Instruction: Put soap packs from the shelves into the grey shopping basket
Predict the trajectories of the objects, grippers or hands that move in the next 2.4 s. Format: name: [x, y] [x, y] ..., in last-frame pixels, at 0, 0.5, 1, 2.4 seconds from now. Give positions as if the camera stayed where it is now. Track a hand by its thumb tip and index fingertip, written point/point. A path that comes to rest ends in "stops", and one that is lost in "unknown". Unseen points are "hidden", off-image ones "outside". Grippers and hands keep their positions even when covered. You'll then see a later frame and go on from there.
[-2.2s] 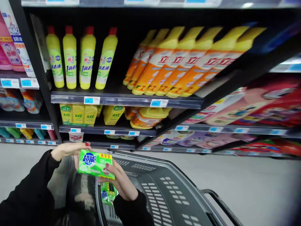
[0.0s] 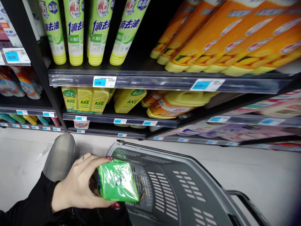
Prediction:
green laundry soap pack: [117, 181] [101, 160] [104, 182] hidden
left hand: [113, 198]/[109, 158] [99, 159]/[97, 138] [90, 200]/[97, 156] unknown

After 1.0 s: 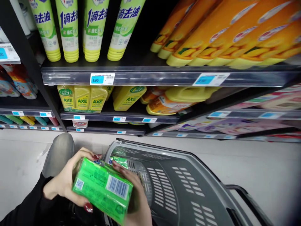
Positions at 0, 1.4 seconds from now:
right hand: [100, 203]/[118, 169] [138, 187]/[125, 169]

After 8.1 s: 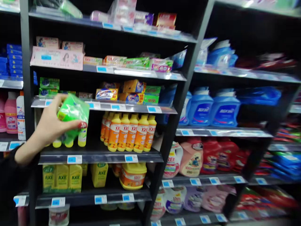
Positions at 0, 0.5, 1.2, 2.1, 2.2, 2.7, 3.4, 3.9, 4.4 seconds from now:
green laundry soap pack: [74, 114] outside outside outside outside outside outside outside outside

